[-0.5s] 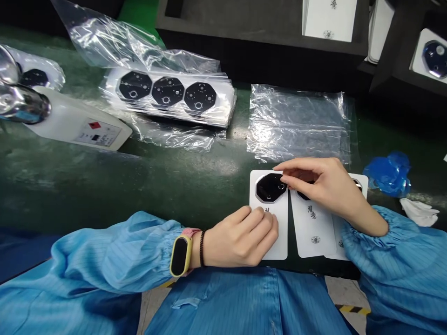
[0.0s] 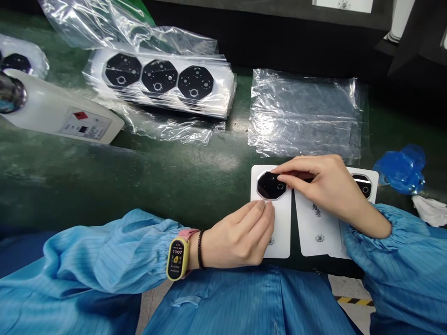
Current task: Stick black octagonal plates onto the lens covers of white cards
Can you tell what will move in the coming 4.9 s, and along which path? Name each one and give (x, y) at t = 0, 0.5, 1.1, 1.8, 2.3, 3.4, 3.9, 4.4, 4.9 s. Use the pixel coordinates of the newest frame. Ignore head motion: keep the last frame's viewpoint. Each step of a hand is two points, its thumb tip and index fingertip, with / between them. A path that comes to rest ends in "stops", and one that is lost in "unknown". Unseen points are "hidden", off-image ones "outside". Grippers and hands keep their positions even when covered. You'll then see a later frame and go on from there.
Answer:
right hand: (277, 173)/(267, 175) (277, 173)/(267, 176) (278, 173)/(268, 176) (280, 170)/(270, 177) (278, 171)/(269, 177) (284, 172)/(273, 182) (285, 175)/(275, 183) (290, 175)/(278, 186) (298, 168)/(281, 170)

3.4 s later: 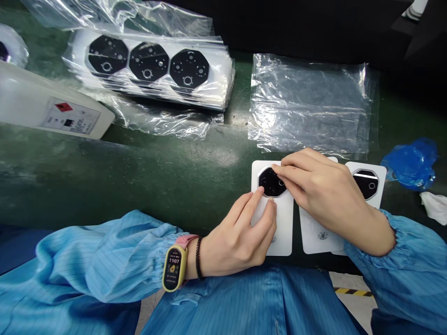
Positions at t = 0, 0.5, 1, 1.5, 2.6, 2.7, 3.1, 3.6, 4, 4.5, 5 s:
right hand: (287, 169)/(275, 179) (288, 172)/(277, 179) (294, 172)/(281, 182) (302, 164)/(284, 166) unknown

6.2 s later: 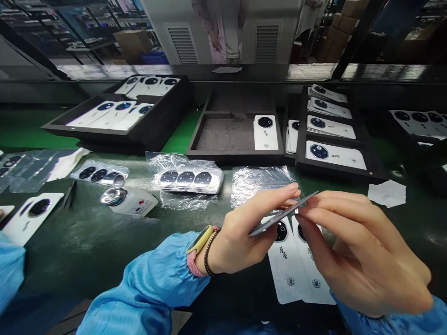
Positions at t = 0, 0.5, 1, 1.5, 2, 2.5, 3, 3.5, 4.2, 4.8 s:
black octagonal plate: (286, 222) (283, 221) (281, 203) (283, 207) (310, 209) (286, 212) stops
white card with octagonal lens cover: (281, 217) (283, 220) (271, 214) (270, 225) (263, 228) (270, 236) (269, 235) stops
left hand: (272, 223)/(303, 187) (283, 224)/(315, 187) (280, 218)/(299, 178) (275, 217)/(293, 162) (274, 220)/(287, 162) (282, 235)/(303, 177) (283, 232)/(302, 179) (281, 231)/(284, 167) (279, 228)/(288, 167) unknown
right hand: (311, 213)/(299, 218) (302, 213)/(295, 221) (301, 199)/(293, 206) (301, 196)/(297, 205) (314, 197)/(313, 200) (297, 200)/(293, 198) (294, 201)/(291, 198) (295, 199)/(291, 195) (295, 198)/(289, 198) (301, 200)/(290, 201)

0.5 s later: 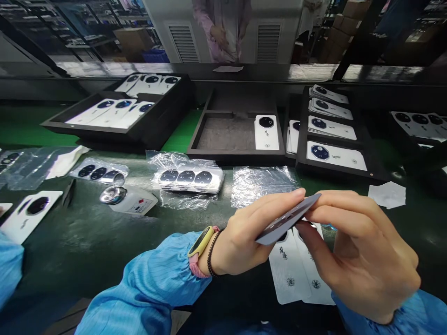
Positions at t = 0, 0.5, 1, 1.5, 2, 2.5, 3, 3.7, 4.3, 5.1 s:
black octagonal plate: (285, 221) (283, 204) (285, 208) (311, 210) (287, 213) (286, 212) (286, 212) (286, 211) (284, 213) (286, 216)
white card with octagonal lens cover: (285, 221) (273, 214) (271, 226) (265, 229) (272, 237) stops
left hand: (284, 224)/(318, 188) (282, 219)/(301, 179) (276, 217)/(296, 163) (275, 221)/(290, 163) (283, 235)/(305, 178) (284, 233)/(304, 179) (282, 232)/(286, 167) (280, 228)/(290, 167) unknown
right hand: (304, 214)/(298, 222) (303, 200)/(295, 206) (303, 197)/(299, 206) (316, 198)/(315, 201) (299, 201)/(294, 198) (296, 202)/(292, 199) (296, 200)/(293, 195) (297, 199)/(291, 198) (302, 200)/(292, 202) (306, 218)/(289, 207)

